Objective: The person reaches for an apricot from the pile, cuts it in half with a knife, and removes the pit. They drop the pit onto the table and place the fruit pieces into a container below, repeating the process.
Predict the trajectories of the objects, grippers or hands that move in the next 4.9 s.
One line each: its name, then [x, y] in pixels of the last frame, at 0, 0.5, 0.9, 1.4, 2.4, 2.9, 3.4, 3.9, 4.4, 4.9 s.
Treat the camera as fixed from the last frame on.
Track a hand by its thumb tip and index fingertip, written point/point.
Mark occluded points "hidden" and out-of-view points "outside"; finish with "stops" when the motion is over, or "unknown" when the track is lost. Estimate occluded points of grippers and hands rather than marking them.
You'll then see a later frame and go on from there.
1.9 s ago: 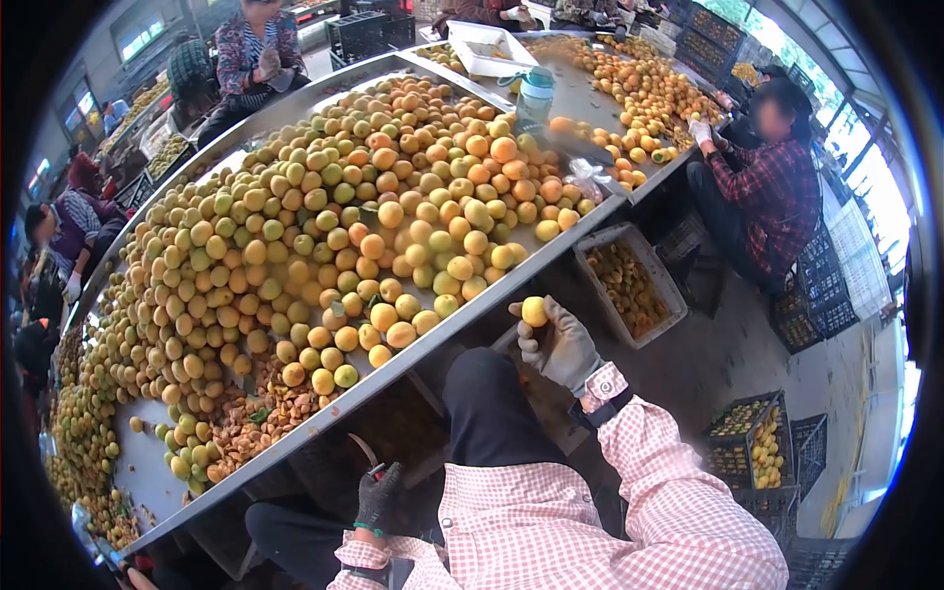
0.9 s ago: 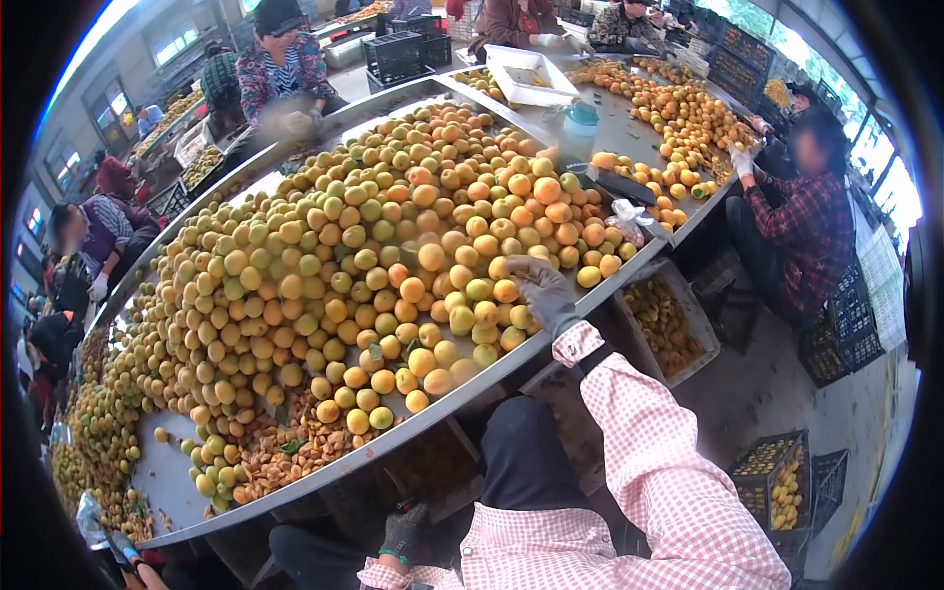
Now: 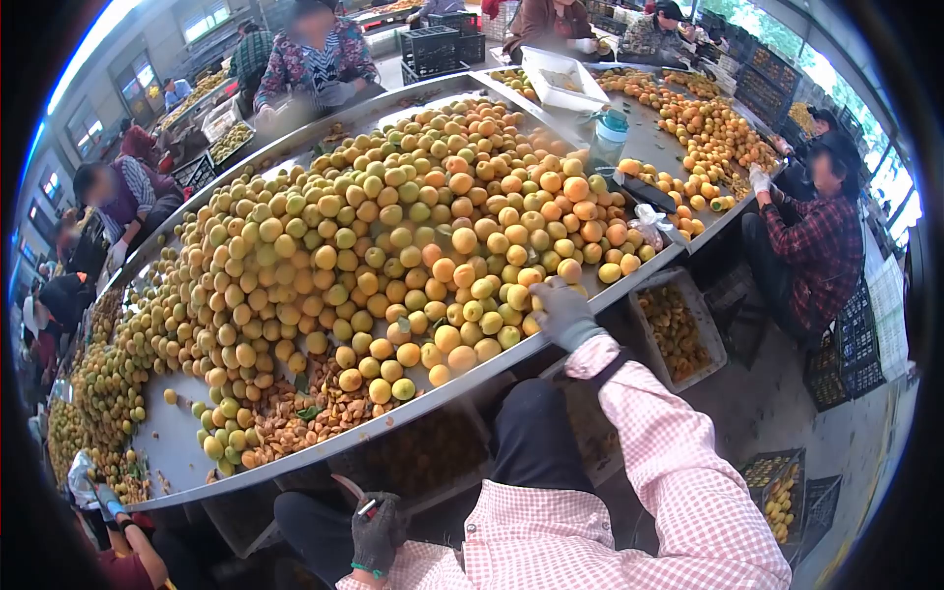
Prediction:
red-handled curved knife: [360, 499] [372, 493] [363, 498] [361, 499] [369, 487] [361, 488] [433, 511] [432, 509] [425, 521] [426, 538]
orange apricot: hidden hidden hidden hidden hidden [400, 395] [449, 490] [446, 516] [437, 546] [442, 551]
left hand: [394, 504]/[392, 501] [406, 501]/[405, 497] [394, 503]/[394, 500] [393, 503]/[392, 500] [398, 492]/[398, 490] [389, 488]/[384, 486] [446, 536]/[432, 513] [425, 529]/[410, 515] [421, 539]/[408, 525] [447, 566]/[433, 544]
right hand: [541, 301]/[542, 284] [498, 301]/[493, 271] [472, 300]/[471, 271] [500, 274]/[499, 264] [410, 337]/[395, 333] [415, 410]/[391, 368] [432, 504]/[423, 482] [438, 526]/[429, 505] [430, 562]/[418, 528] [446, 560]/[425, 532]

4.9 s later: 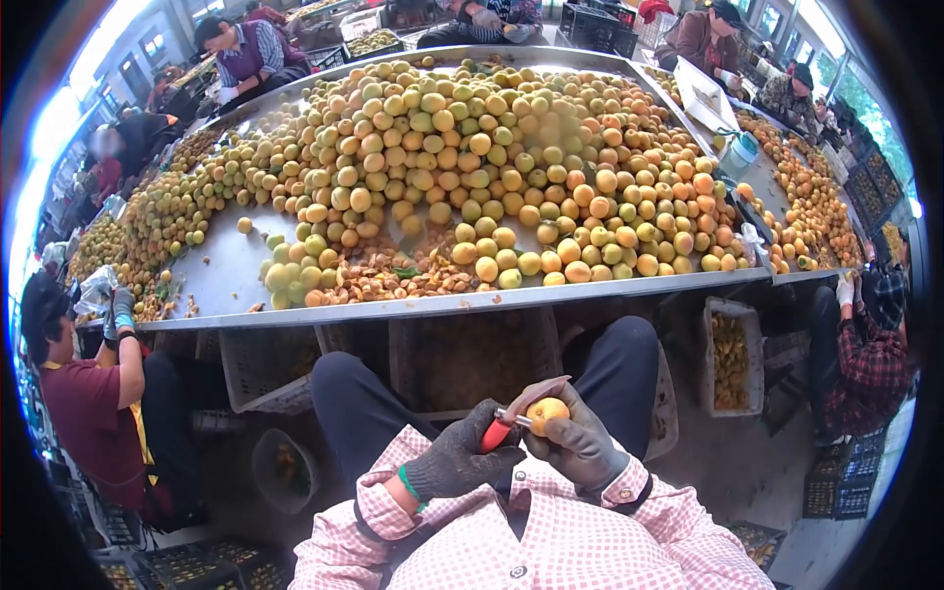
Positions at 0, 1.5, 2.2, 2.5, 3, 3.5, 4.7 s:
red-handled curved knife: [510, 414] [475, 360] [496, 436] [493, 425] [491, 412] [468, 388] [486, 426]
orange apricot: [547, 416] [569, 384] [555, 404] [542, 400] [542, 364] [562, 337] [538, 401]
left hand: [518, 455]/[513, 424] [491, 408]/[477, 360] [498, 457]/[496, 425] [489, 439]/[493, 407] [508, 418]/[505, 389] [470, 399]/[473, 384] [480, 442]/[486, 416]
right hand: [556, 423]/[531, 394] [581, 390]/[555, 352] [535, 444]/[535, 390] [529, 429]/[527, 384] [534, 397]/[512, 351] [578, 339]/[571, 306] [518, 432]/[523, 383]

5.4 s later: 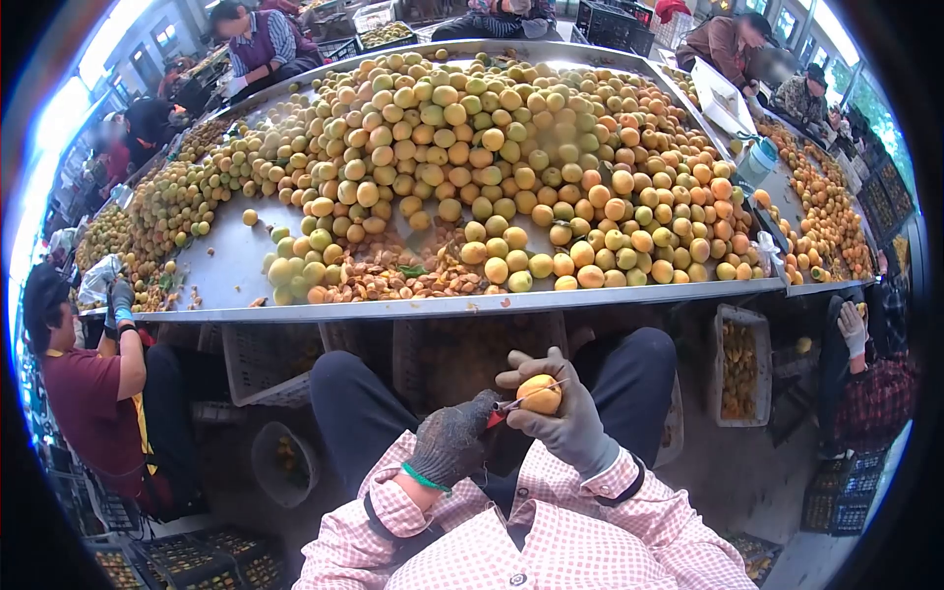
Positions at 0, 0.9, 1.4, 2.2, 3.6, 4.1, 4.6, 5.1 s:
red-handled curved knife: [506, 407] [491, 400] [466, 381] [533, 427] [466, 334] [420, 331] [395, 328] [402, 353]
orange apricot: [540, 394] [515, 379] [551, 389] [528, 433] [535, 412] [498, 458] [522, 432] [513, 430]
left hand: [504, 428]/[500, 402] [495, 421]/[483, 406] [500, 412]/[487, 392] [540, 449]/[535, 389] [470, 350]/[442, 304] [456, 358]/[473, 348] [419, 323]/[454, 318] [432, 351]/[455, 351]
right hand: [509, 425]/[522, 372] [530, 380]/[501, 355] [568, 356]/[537, 361] [520, 411]/[511, 401] [531, 396]/[524, 382] [496, 425]/[463, 439] [513, 434]/[503, 406] [499, 436]/[498, 402]

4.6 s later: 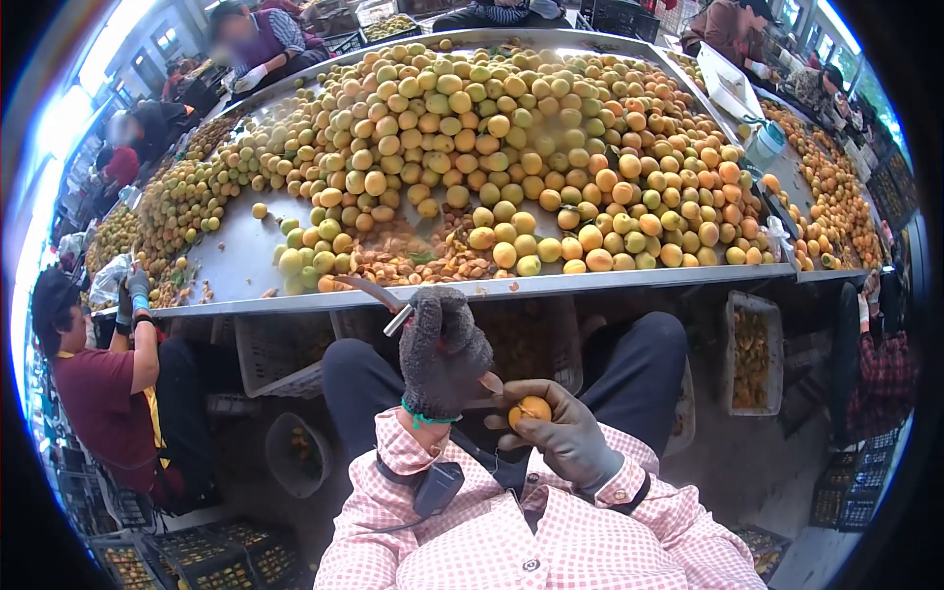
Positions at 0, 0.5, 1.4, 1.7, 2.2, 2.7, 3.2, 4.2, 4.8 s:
red-handled curved knife: [401, 310] [407, 335] [429, 354] [455, 343] [423, 349] [428, 326] [394, 328] [413, 316] [429, 327]
orange apricot: [529, 414] [520, 413] [518, 419] [510, 420] [513, 418] [515, 397] [517, 378] hidden hidden
yellow apricot: hidden hidden [499, 257] [499, 257] [499, 257] [499, 257] [499, 257] [499, 248] [518, 233]
left hand: [424, 304]/[459, 299] [438, 332]/[460, 332] [484, 361]/[491, 362] [495, 355]/[513, 350] [463, 348]/[484, 348] [456, 309]/[476, 315] [395, 295]/[413, 300] [439, 308]/[447, 313] [461, 321]/[466, 325]
right hand: [521, 417]/[510, 389] [506, 419]/[505, 385] [496, 424]/[504, 402] [497, 420]/[497, 407] [496, 424]/[498, 395] [489, 419]/[497, 384] [528, 348]/[505, 357] [497, 260]/[506, 244] [528, 251]/[526, 227]

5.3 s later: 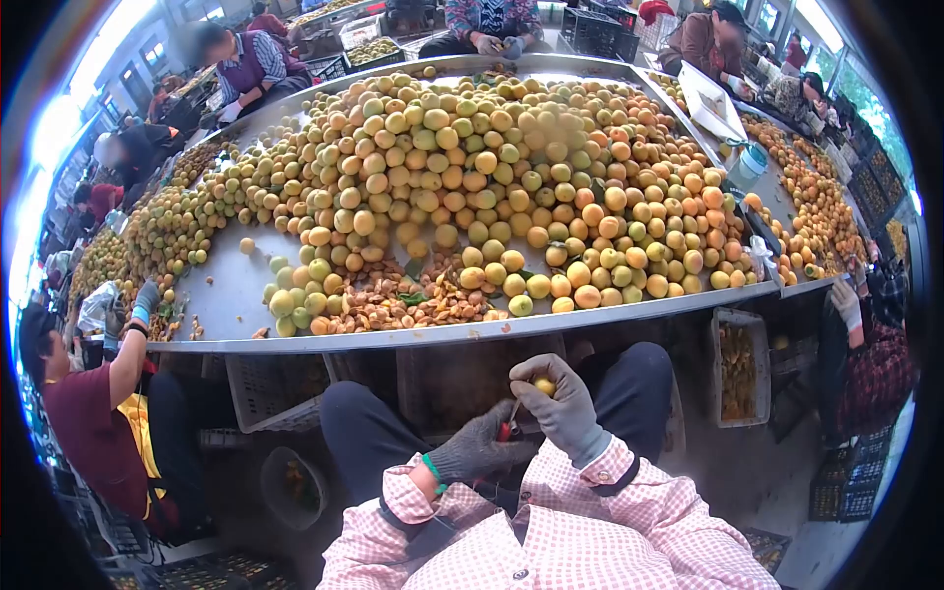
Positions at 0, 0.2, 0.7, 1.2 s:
red-handled curved knife: [510, 420] [492, 425] [521, 446] [526, 458]
yellow apricot: [543, 388] [546, 404] [562, 428] [560, 452]
left hand: [526, 439]/[521, 410] [523, 446]/[524, 425] [524, 473]/[528, 450] [526, 478]/[528, 442]
right hand: [515, 392]/[516, 374] [530, 422]/[537, 365] [540, 445]/[538, 419] [530, 478]/[540, 438]

